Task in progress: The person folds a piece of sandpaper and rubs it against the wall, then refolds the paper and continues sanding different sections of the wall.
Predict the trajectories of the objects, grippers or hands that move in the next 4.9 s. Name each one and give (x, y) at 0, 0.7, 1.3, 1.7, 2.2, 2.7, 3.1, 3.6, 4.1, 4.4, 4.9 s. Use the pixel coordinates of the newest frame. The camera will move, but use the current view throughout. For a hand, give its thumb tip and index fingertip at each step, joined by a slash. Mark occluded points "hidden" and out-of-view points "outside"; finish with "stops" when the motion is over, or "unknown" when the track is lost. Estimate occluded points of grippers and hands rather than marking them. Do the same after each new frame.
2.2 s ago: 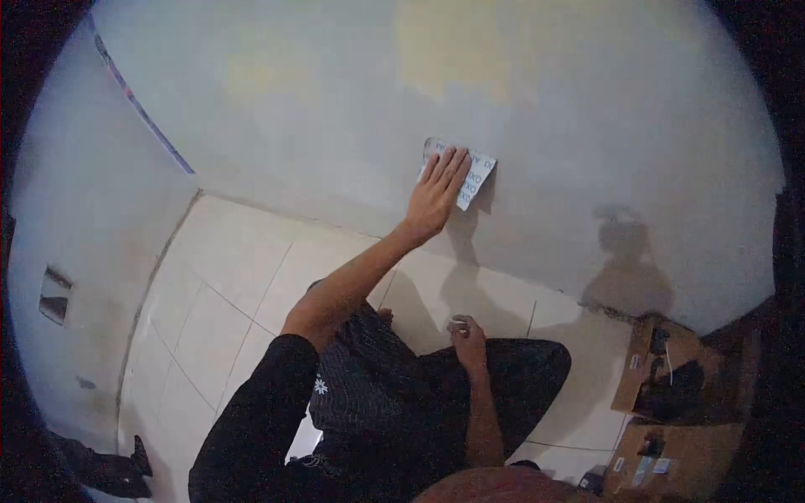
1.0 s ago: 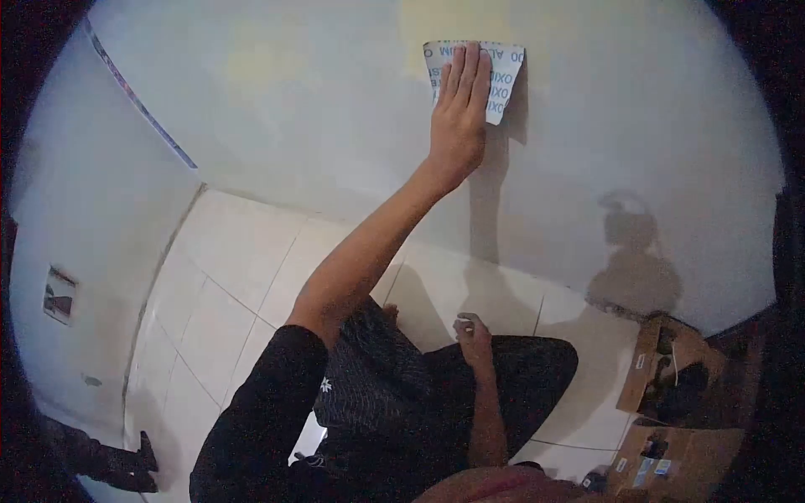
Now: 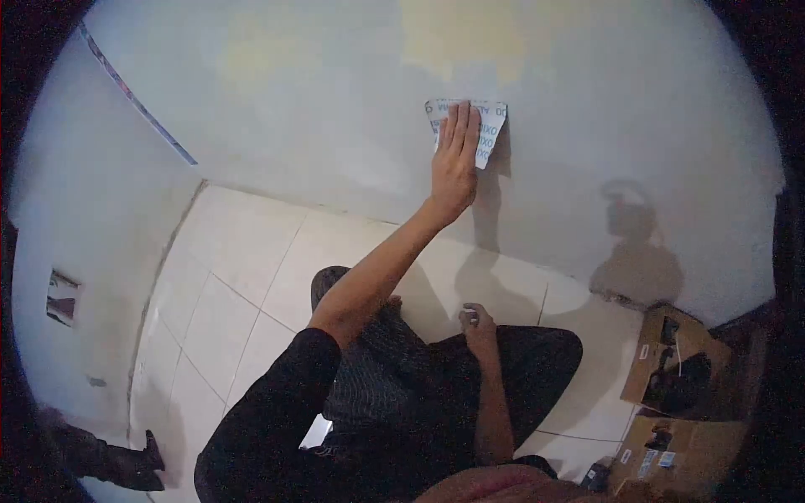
maroon sandpaper with white printed back: (467, 131) (464, 147) (462, 148) (459, 72) (466, 153) (467, 112) (469, 105) (471, 129) (472, 103) (472, 123) (477, 116)
left hand: (466, 151)/(476, 106) (465, 161)/(470, 120) (455, 166)/(469, 119) (468, 106)/(470, 53) (464, 170)/(475, 130) (468, 132)/(478, 90) (475, 128)/(481, 83) (470, 150)/(484, 111) (473, 123)/(482, 83) (469, 145)/(479, 104) (471, 138)/(486, 94)

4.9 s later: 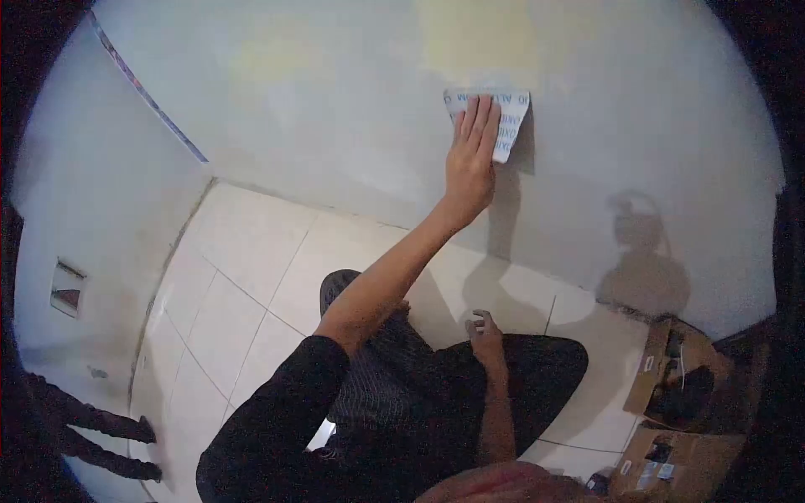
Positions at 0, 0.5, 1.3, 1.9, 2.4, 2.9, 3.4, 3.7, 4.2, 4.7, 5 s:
maroon sandpaper with white printed back: (488, 122) (491, 83) (491, 76) (479, 159) (481, 134) (479, 88) (480, 149) (485, 87) (487, 107) (487, 141) (490, 94)
left hand: (481, 144)/(497, 101) (486, 115)/(502, 66) (487, 111)/(497, 60) (471, 176)/(482, 135) (477, 151)/(486, 110) (475, 121)/(491, 72) (478, 168)/(489, 127) (483, 116)/(496, 71) (482, 133)/(499, 90) (481, 162)/(496, 119) (487, 128)/(499, 82)

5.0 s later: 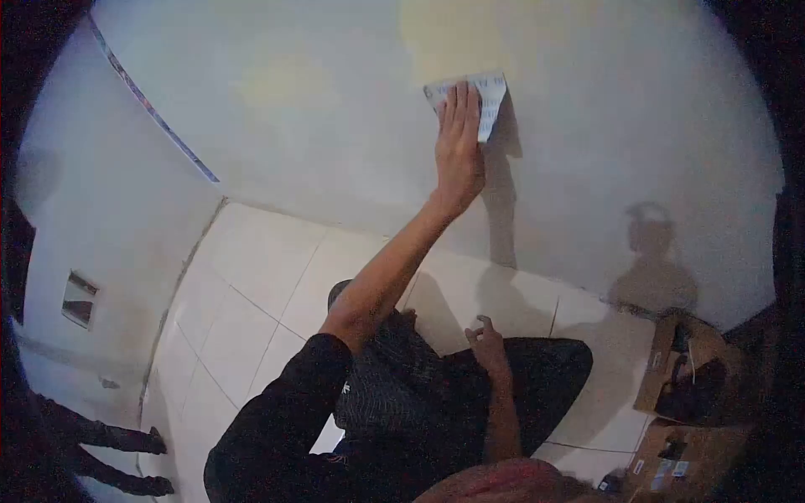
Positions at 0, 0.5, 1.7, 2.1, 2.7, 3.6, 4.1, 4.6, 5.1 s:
maroon sandpaper with white printed back: (468, 106) (470, 157) (473, 137) (473, 123) (475, 155) (470, 95) (479, 180) (479, 152) (482, 91)
left hand: (469, 137)/(474, 93) (468, 175)/(474, 134) (470, 158)/(476, 117) (475, 144)/(479, 104) (468, 170)/(477, 131) (469, 129)/(475, 88) (472, 194)/(484, 159) (473, 167)/(484, 130) (481, 124)/(489, 77)

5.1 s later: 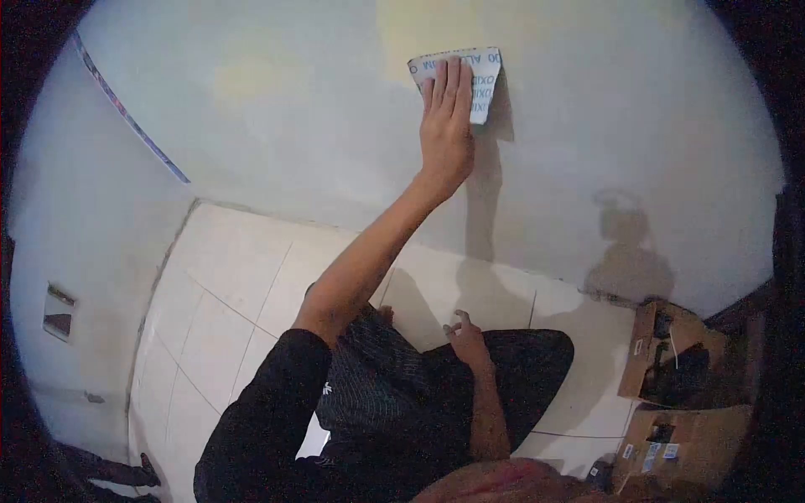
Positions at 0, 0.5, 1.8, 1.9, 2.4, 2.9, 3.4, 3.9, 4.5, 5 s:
maroon sandpaper with white printed back: (457, 84) (456, 136) (455, 245) (450, 265) (465, 303) (486, 283) (479, 107) (446, 114) (432, 142) (449, 132)
left hand: (455, 118)/(465, 71) (453, 156)/(463, 116) (444, 258)/(455, 230) (446, 272)/(450, 250) (458, 292)/(465, 271) (453, 277)/(452, 257) (452, 269)/(447, 251) (452, 275)/(449, 253) (455, 280)/(453, 257) (458, 285)/(458, 263)
right hand: (445, 325)/(457, 310) (447, 325)/(459, 310) (453, 318)/(467, 303) (466, 309)/(480, 298) (483, 290)/(471, 287) (494, 276)/(497, 274) (473, 112)/(465, 83) (449, 123)/(431, 95) (445, 138)/(422, 118) (455, 134)/(433, 110)

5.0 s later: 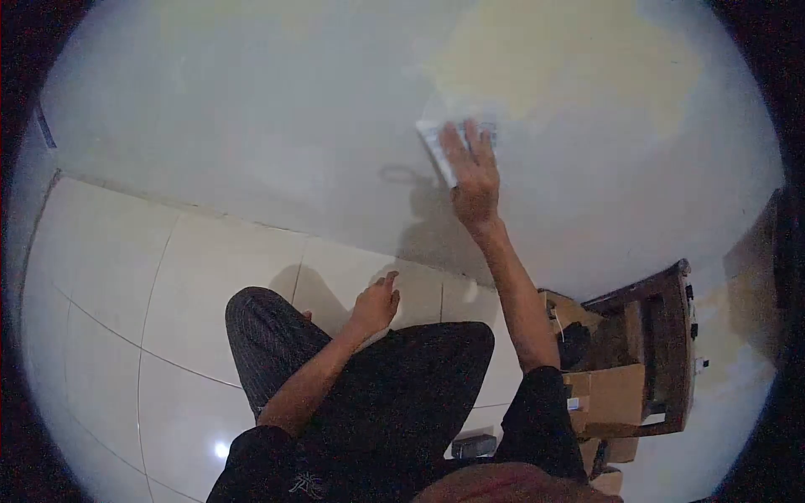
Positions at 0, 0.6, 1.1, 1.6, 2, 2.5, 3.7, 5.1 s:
maroon sandpaper with white printed back: (458, 151) (455, 144) (458, 140) (447, 250) (422, 301) (420, 301) (406, 311) (403, 298)
left hand: (396, 291)/(394, 269) (399, 294)/(396, 276) (398, 298)/(396, 279) (377, 307)/(377, 297) unknown
right hand: (458, 153)/(452, 124) (460, 156)/(449, 124) (464, 162)/(451, 123) (446, 257)/(444, 244) (424, 295)/(419, 300) (426, 297)/(429, 292) (413, 302)/(414, 296) (407, 292)/(403, 295)

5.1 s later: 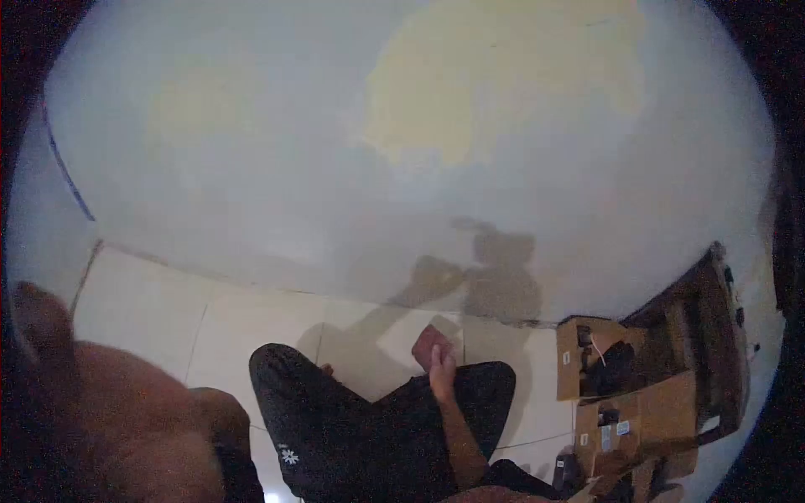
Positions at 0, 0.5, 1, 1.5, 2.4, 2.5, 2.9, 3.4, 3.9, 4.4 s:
maroon sandpaper with white printed back: (431, 348) (424, 346) (407, 352) (402, 355) (404, 352) (401, 352) (403, 352) (398, 351) (390, 357) (397, 362)
right hand: (433, 343)/(433, 346) (423, 345)/(425, 341) (413, 354)/(419, 346) (413, 351)/(412, 346) (423, 348)/(424, 339) (419, 355)/(424, 337) (423, 352)/(426, 338) (425, 358)/(425, 346) (405, 371)/(411, 349) (407, 360)/(416, 348)

